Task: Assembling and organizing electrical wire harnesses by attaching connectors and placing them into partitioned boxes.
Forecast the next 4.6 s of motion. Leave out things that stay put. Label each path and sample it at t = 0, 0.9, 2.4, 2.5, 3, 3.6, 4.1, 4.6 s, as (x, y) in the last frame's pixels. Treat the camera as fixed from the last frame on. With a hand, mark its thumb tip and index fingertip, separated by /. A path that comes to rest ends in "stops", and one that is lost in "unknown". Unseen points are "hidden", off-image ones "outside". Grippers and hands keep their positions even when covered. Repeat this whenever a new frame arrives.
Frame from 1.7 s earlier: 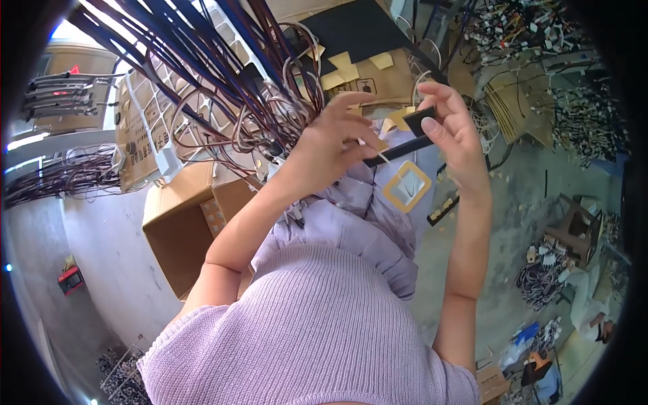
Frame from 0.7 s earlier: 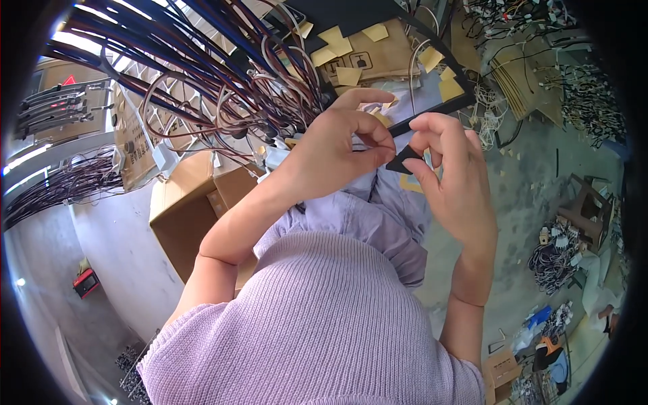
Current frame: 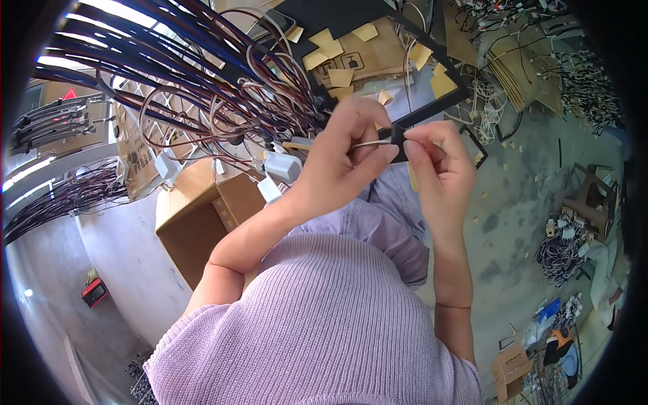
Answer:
white plastic housing with yellow rim: (413, 176) (396, 182) (377, 213) (355, 221) (346, 280) (342, 284) (349, 271) (377, 152)
black foam pad: (398, 142) (304, 238) (340, 210) (337, 222) (351, 246) (367, 277) (375, 256) (381, 115)
thin white and brown cable: (370, 144) (419, 113) (423, 198) (411, 211) (438, 177) (434, 195) (441, 170) (416, 76)
left hand: (388, 152)/(385, 128) (397, 172)/(397, 145) (391, 214)/(418, 196) (372, 231)/(396, 216) (359, 290)/(378, 279) (355, 294)/(375, 282) (357, 274)/(376, 255) (389, 138)/(394, 127)
right hand: (409, 147)/(417, 139) (330, 249)/(310, 229) (418, 218)/(437, 177) (416, 228)/(424, 201) (388, 270)/(391, 262) (403, 276)/(404, 276) (409, 250)/(416, 248) (379, 194)/(376, 183)

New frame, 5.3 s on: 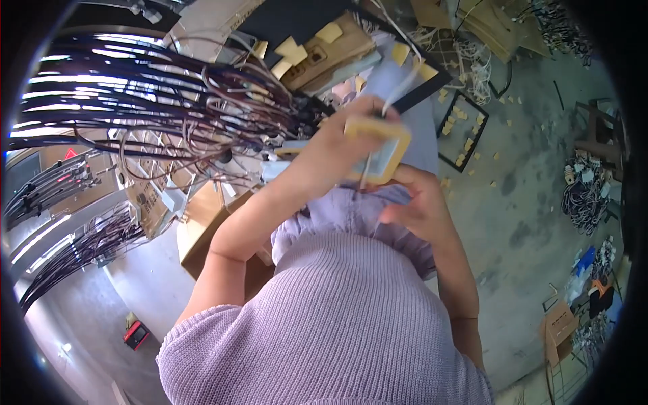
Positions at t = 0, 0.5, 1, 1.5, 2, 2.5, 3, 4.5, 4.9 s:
white plastic housing with yellow rim: (378, 150) (376, 174) (292, 158) stops
white plastic housing with yellow rim: (174, 201) (174, 201) (174, 201) (174, 201) (174, 201) (174, 201) (179, 181) (336, 156) (336, 134)
thin white and brown cable: (405, 83) (486, 166) (393, 9) hidden hidden hidden hidden hidden hidden
thin white and brown cable: hidden hidden hidden hidden (458, 126) (401, 133) (317, 117) (417, 32) (457, 47)
left hand: (380, 145)/(394, 132) (393, 189)/(393, 111) (168, 263)/(226, 265) (118, 215)/(92, 253) (412, 180)/(424, 202) (300, 211)/(292, 197) (190, 171)/(173, 175) (353, 174)/(341, 134) (350, 167)/(351, 135)
right hand: (383, 195)/(375, 171) (545, 138)/(534, 132) (415, 23)/(431, 16) (405, 10)/(401, 13) (523, 17)/(509, 2) (329, 215)/(325, 195) (225, 211)/(221, 203) (370, 160)/(360, 144) (378, 147)/(373, 139)

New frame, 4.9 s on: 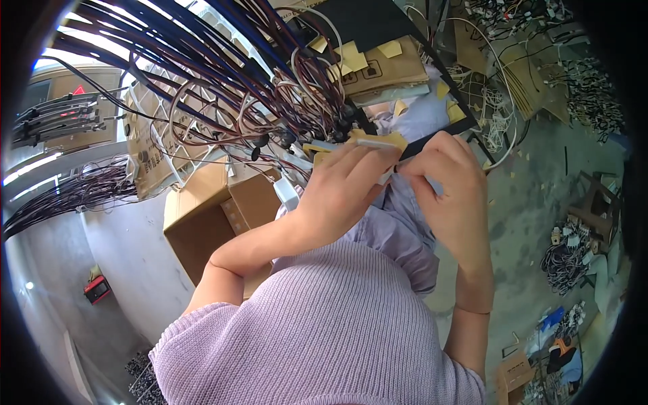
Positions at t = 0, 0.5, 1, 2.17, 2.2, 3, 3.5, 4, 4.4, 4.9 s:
white plastic housing with yellow rim: (377, 150) (373, 144) (390, 177) hidden hidden (470, 151) (494, 172) (519, 182) (507, 167) (470, 152)
thin white and brown cable: (509, 111) (490, 105) (512, 125) (432, 169) (432, 170) (428, 185) (424, 190) (437, 180) (427, 182) (402, 138)
left hand: (379, 184)/(394, 156) (372, 175)/(391, 151) (390, 180)/(402, 152) (414, 172)/(421, 159) (414, 172)/(421, 159) (397, 121)/(454, 157) (382, 115)/(462, 168) (406, 166)/(446, 176) (408, 199)/(447, 170) (389, 137)/(390, 132)
right hand: (414, 174)/(414, 166) (404, 168)/(407, 157) (418, 169)/(418, 158) (448, 172)/(452, 172) (447, 173)/(451, 174) (438, 194)/(444, 193) (435, 193)/(447, 192) (471, 187)/(474, 180) (458, 184)/(462, 180) (391, 90)/(395, 89)

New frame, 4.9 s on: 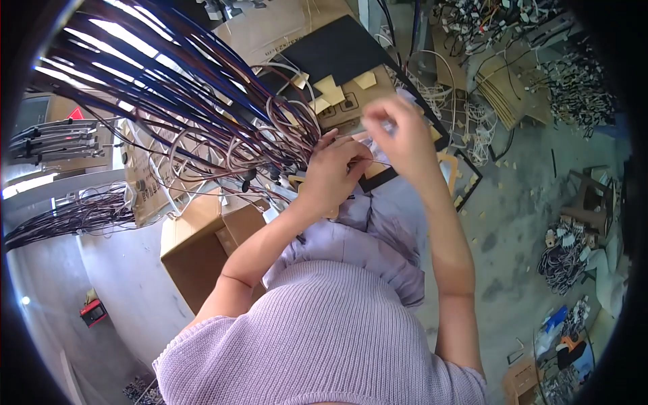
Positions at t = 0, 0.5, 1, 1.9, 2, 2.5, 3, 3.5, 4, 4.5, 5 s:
white plastic housing with yellow rim: (449, 172) (441, 173) (442, 172) (444, 172) (444, 172) (443, 169) (463, 193) (430, 212) (393, 233) (354, 252) (345, 257)
black foam pad: hidden hidden hidden (416, 193) (414, 193) (404, 190) (394, 176) (395, 177) (392, 213) (296, 262) (345, 248)
thin white and brown cable: (383, 164) (427, 169) (392, 169) (401, 183) (401, 188) (432, 173) (416, 193) (423, 189) (446, 142) (430, 149) (479, 160)
left hand: (370, 164)/(371, 160) (364, 173)/(371, 161) (362, 169)/(365, 165) (395, 189)/(391, 189) (398, 191)/(392, 192) (392, 193)/(387, 193) (390, 182)/(379, 175) (393, 188)/(396, 164) (364, 169)/(392, 154) (369, 246)/(396, 250) (348, 264)/(373, 255)
right hand: (369, 120)/(374, 119) (316, 82)/(319, 84) (310, 86)/(317, 78) (427, 191)/(432, 181) (421, 193)/(429, 183) (411, 188)/(434, 167) (400, 192)/(412, 181) (406, 189)/(415, 174) (397, 222)/(400, 205) (387, 231)/(391, 207) (447, 207)/(453, 211)

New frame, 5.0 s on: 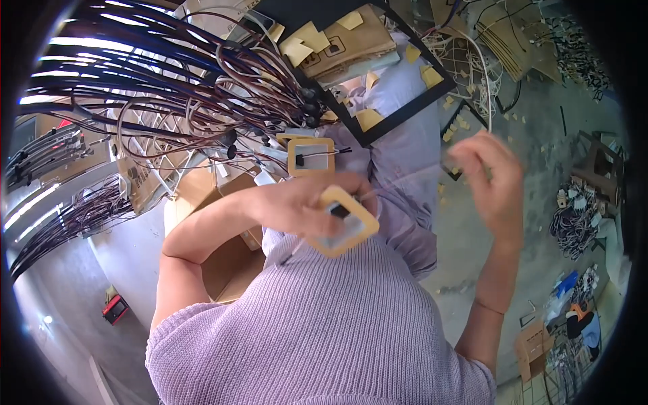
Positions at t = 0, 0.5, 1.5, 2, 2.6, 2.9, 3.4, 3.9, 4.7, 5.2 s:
white plastic housing with yellow rim: (340, 222) (354, 273) (354, 102) (381, 119) (376, 130) (384, 229) (463, 138) hidden hidden hidden
black foam pad: (339, 211) (370, 263) (344, 62) (375, 79) (391, 180) (394, 224) hidden hidden hidden hidden
thin white and brown cable: (488, 101) (448, 173) (386, 25) (403, 46) (370, 154) (455, 132) (560, 62) (543, 82) hidden hidden
left hand: (343, 230)/(373, 216) (356, 283)/(377, 266) (356, 85)/(365, 72) (384, 98)/(391, 92) (386, 124)/(391, 109) (377, 242)/(402, 223) outside (537, 100)/(524, 96) (346, 215)/(347, 201) (145, 183)/(141, 179)
right hand: (454, 157)/(462, 161) (388, 265)/(396, 257) (394, 167)/(419, 167) (376, 175)/(377, 160) (384, 184)/(383, 166) (515, 83)/(441, 43) (568, 112)/(566, 101) (550, 76)/(535, 78) (349, 209)/(338, 182) (344, 184)/(341, 184)

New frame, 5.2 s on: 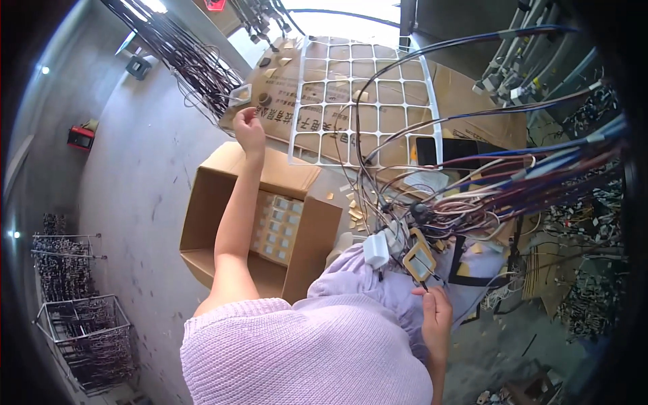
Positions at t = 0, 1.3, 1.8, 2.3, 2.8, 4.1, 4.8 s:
tray of white and yellow housings: (275, 228) (275, 228) (275, 228) (269, 225) (272, 225) (257, 218) (261, 76)
left hand: (254, 117)/(256, 110) (318, 259)/(314, 256) (315, 271)/(320, 272) (305, 264)/(316, 268) (302, 261)/(312, 263) (214, 215)/(217, 213) (217, 26)/(217, 25)
right hand: (428, 293)/(419, 290) (454, 321)/(452, 316) (493, 337)/(486, 335) (466, 334)/(460, 331) (472, 346)/(467, 343) (410, 251)/(412, 253) (369, 252)/(368, 252)

